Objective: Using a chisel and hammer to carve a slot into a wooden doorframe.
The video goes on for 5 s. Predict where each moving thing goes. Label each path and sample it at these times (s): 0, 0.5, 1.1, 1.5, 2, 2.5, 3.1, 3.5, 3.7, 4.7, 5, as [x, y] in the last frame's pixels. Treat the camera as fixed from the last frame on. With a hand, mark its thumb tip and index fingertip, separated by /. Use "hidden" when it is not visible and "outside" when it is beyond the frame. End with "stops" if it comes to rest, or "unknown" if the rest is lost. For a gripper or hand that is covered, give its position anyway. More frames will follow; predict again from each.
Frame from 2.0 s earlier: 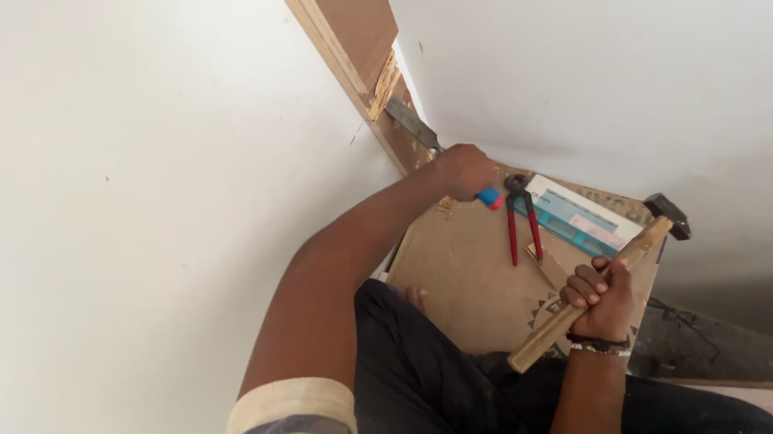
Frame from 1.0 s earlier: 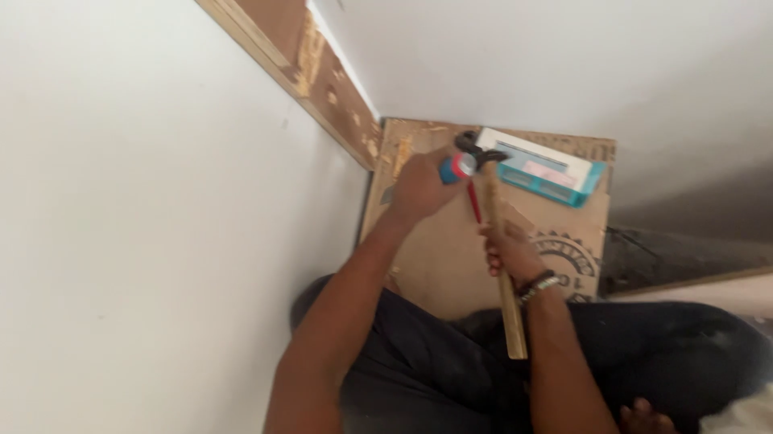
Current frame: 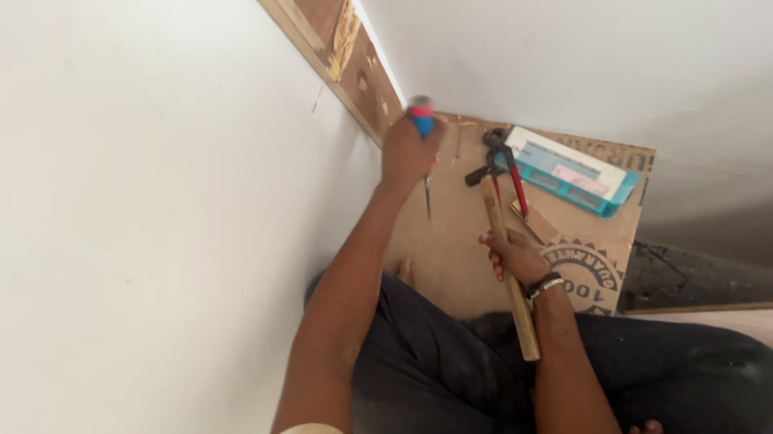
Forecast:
chisel with blue and red handle: [425, 154] [401, 154] [389, 161] [397, 168] [406, 170] [418, 166] [411, 146] [411, 146] [411, 147] [404, 144] [398, 145]
hammer with wooden handle: [506, 262] [504, 263] [505, 264] [505, 265] [501, 272] stops
left hand: [451, 128]/[439, 125] [390, 110]/[394, 122] [390, 111]/[328, 95] [402, 119]/[327, 103] [409, 118]/[330, 98] [432, 117]/[366, 87] [416, 92]/[344, 66] [416, 94]/[347, 64] [417, 95]/[347, 65] [409, 92]/[345, 64] [399, 90]/[344, 54]
right hand: [485, 238]/[485, 242] [481, 239]/[482, 247] [483, 238]/[482, 246] [485, 237]/[487, 243] [480, 245]/[483, 255] [477, 245]/[478, 256] stops

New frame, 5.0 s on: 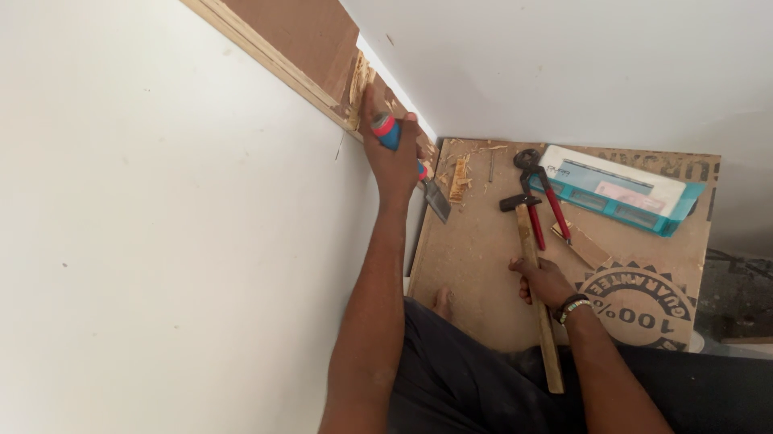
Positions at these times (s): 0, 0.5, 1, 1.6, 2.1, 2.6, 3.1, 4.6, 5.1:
chisel with blue and red handle: [415, 168] [420, 163] [422, 163] [425, 150] [424, 176] [413, 183] [407, 183] [404, 184] [423, 188]
left hand: [411, 116]/[359, 89] [420, 113]/[358, 84] [422, 110]/[363, 86] [423, 97]/[372, 74] [424, 123]/[361, 100] [407, 123]/[350, 105] [402, 125]/[357, 106] [401, 122]/[349, 102] [428, 126]/[406, 104]

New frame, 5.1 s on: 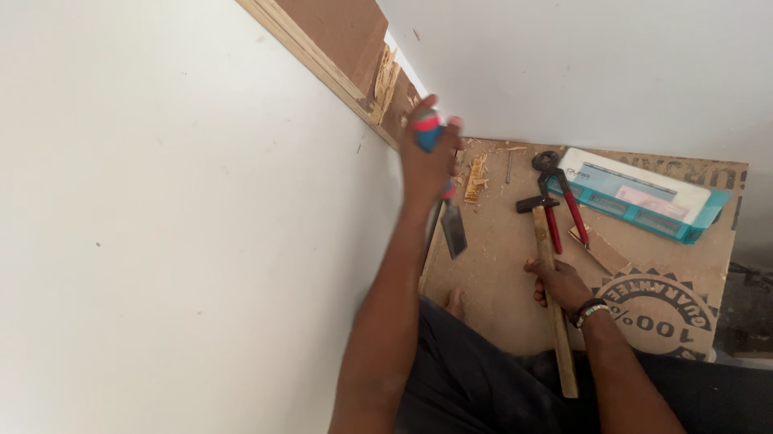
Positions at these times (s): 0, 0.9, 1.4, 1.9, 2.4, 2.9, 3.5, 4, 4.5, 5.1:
chisel with blue and red handle: [443, 182] [427, 179] [456, 179] [432, 179] [429, 176] [432, 176] [427, 176] [430, 180] [474, 177] [433, 170]
left hand: [452, 120]/[431, 97] [425, 117]/[374, 95] [482, 120]/[431, 95] [428, 118]/[374, 101] [429, 116]/[368, 97] [431, 116]/[380, 95] [422, 116]/[377, 95] [428, 121]/[382, 94] [505, 126]/[457, 81] [427, 109]/[382, 83]

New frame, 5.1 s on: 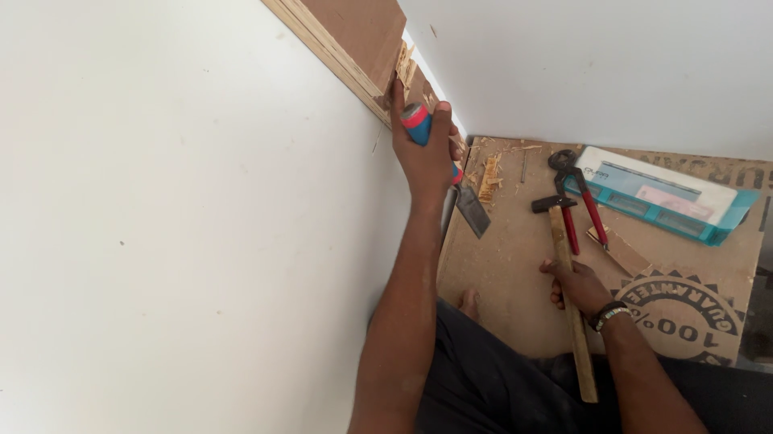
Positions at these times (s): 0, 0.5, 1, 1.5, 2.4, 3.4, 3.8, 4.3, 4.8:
chisel with blue and red handle: [449, 169] [457, 168] [454, 165] [449, 161] [448, 162] [440, 165] [437, 167] [525, 200] [531, 198]
left hand: [445, 106]/[398, 80] [463, 105]/[415, 77] [453, 97]/[402, 74] [447, 97]/[396, 74] [448, 96]/[394, 76] [443, 100]/[393, 76] [450, 104]/[398, 73] [578, 173]/[560, 176] [571, 199]/[558, 185]

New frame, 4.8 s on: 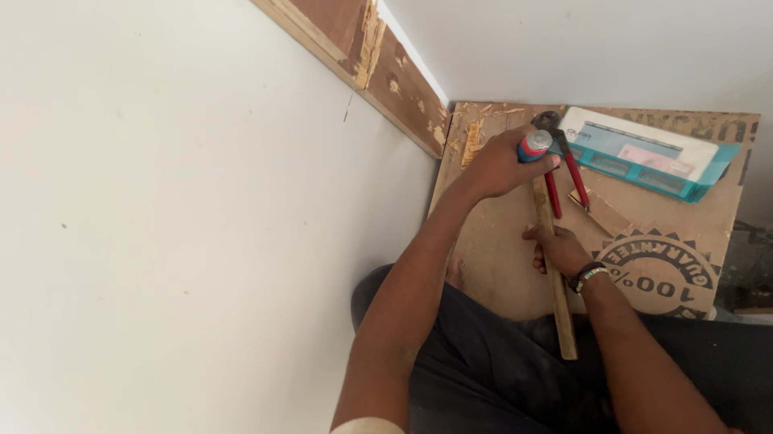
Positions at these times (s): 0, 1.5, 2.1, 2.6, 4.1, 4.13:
chisel with blue and red handle: [517, 165] [518, 164] [514, 165] [503, 98] [486, 37] [487, 39]
hammer with wooden handle: [552, 263] [541, 258] stops
left hand: [557, 164]/[545, 150] [556, 168]/[546, 151] [552, 169]/[541, 160] [550, 107]/[556, 90] [543, 39]/[536, 25] [544, 39]/[539, 24]
right hand: [531, 227]/[526, 240] [519, 231]/[520, 240] stops

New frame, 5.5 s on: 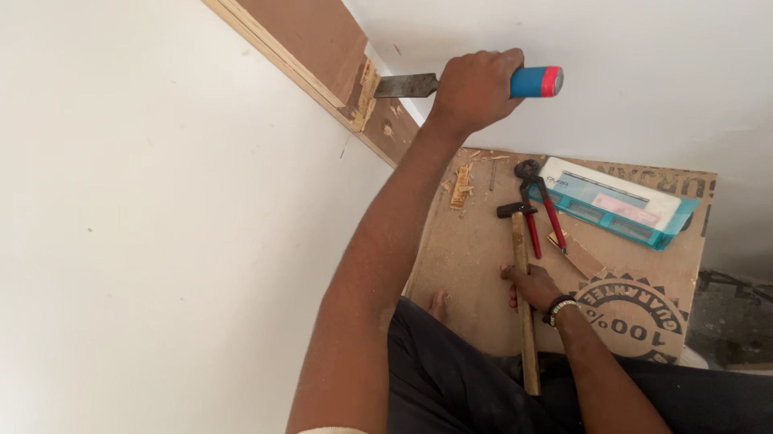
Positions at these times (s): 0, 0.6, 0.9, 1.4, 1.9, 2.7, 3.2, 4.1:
chisel with blue and red handle: [469, 84] [469, 86] [469, 86] [468, 85] [467, 86] [467, 86] [452, 133] [456, 116]
hammer with wooden handle: [524, 298] [528, 289] [564, 255] [577, 219] [571, 224] [585, 220] [591, 220] [587, 254]
left hand: [521, 85]/[512, 75] [519, 85]/[510, 75] [518, 86]/[510, 76] [518, 87]/[509, 76] [517, 88]/[509, 76] [517, 87]/[508, 77] [491, 144]/[490, 137] [505, 121]/[500, 109]
right hand: [503, 269]/[506, 279] [515, 247]/[512, 253] [571, 214]/[558, 215] [577, 198]/[567, 183] [575, 189]/[553, 189] [585, 189]/[565, 190] [595, 185]/[579, 188] [595, 217]/[575, 216]

